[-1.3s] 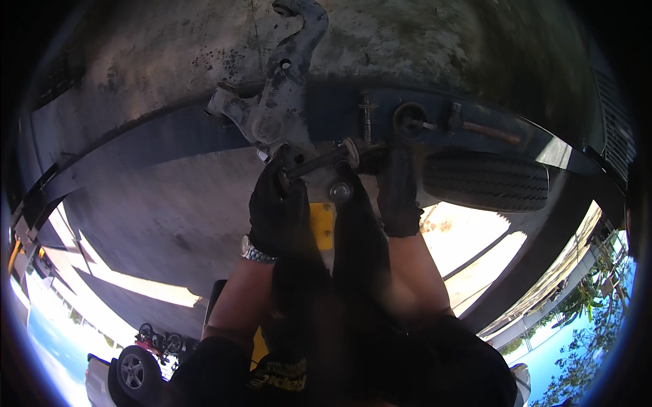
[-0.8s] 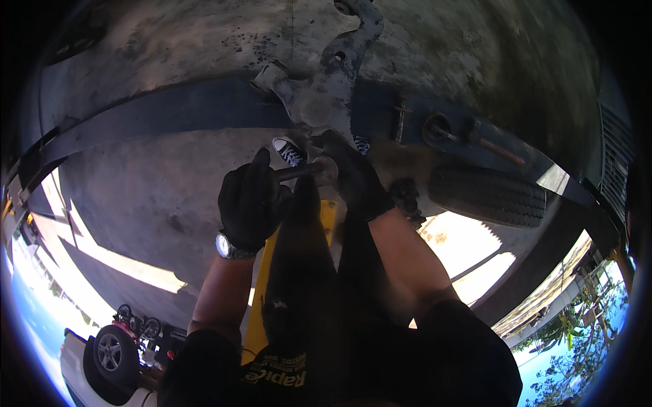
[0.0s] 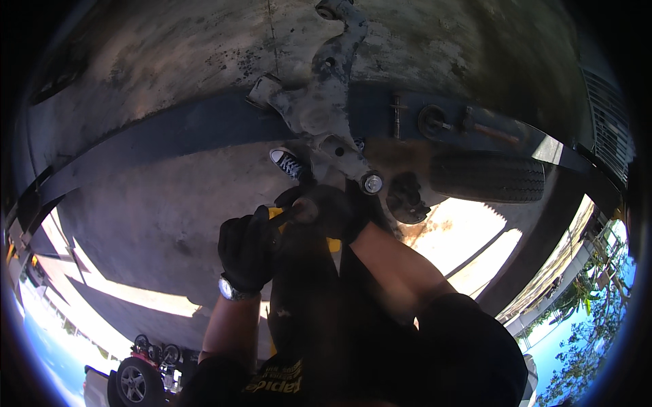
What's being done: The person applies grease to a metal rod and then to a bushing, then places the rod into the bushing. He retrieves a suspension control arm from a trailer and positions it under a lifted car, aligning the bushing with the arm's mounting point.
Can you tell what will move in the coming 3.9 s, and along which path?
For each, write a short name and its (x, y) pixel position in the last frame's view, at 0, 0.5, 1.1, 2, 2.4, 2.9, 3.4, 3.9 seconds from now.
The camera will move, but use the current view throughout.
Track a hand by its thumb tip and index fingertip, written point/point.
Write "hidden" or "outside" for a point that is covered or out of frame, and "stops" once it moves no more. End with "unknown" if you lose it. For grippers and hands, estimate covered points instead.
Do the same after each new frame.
long metal rod with washer: (289, 215) (289, 223) (312, 232) (251, 119) (254, 119) (248, 116) (259, 112) (253, 117)
grey suspension control arm: (321, 105) (321, 105) (321, 105) (321, 105) (321, 105) (321, 105) (323, 117) (321, 120)
small metal nut: hidden hidden hidden (340, 89) (321, 80) (307, 77) (295, 76) (292, 79)
left hand: (272, 231)/(259, 204) (285, 234)/(285, 203) (295, 239)/(287, 223) (239, 142)/(226, 134) (232, 132)/(227, 127) (231, 129)/(223, 121) (243, 132)/(236, 125) (242, 128)/(233, 121)
right hand: (305, 182)/(283, 199) (314, 193)/(307, 209) (327, 219)/(320, 221) (334, 78)/(331, 68) (310, 59)/(309, 59) (297, 69)/(299, 65) (281, 79)/(291, 68) (282, 84)/(292, 71)

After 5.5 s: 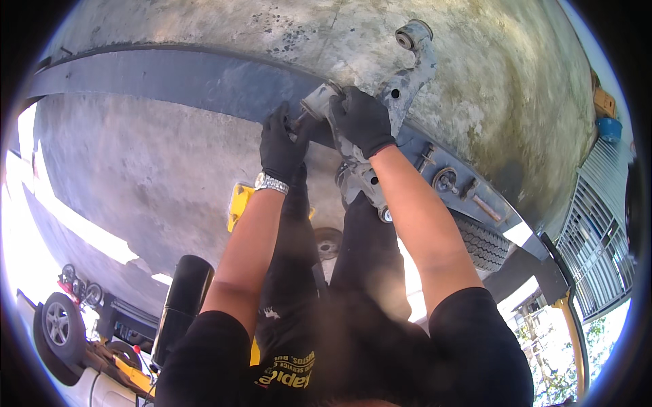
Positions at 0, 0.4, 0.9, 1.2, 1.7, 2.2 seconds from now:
long metal rod with washer: (301, 119) (306, 116) (294, 149) (299, 147) (309, 146) (304, 140)
grey suspension control arm: (359, 148) (356, 147) (357, 155) (358, 159) (356, 158) (360, 162)
left hand: (303, 121)/(290, 104) (310, 119)/(299, 117) (286, 164)/(275, 158) (292, 164)/(281, 160) (306, 165)/(305, 167) (288, 138)/(310, 157)
right hand: (331, 98)/(345, 96) (336, 102)/(349, 94) (338, 113)/(350, 99) stops

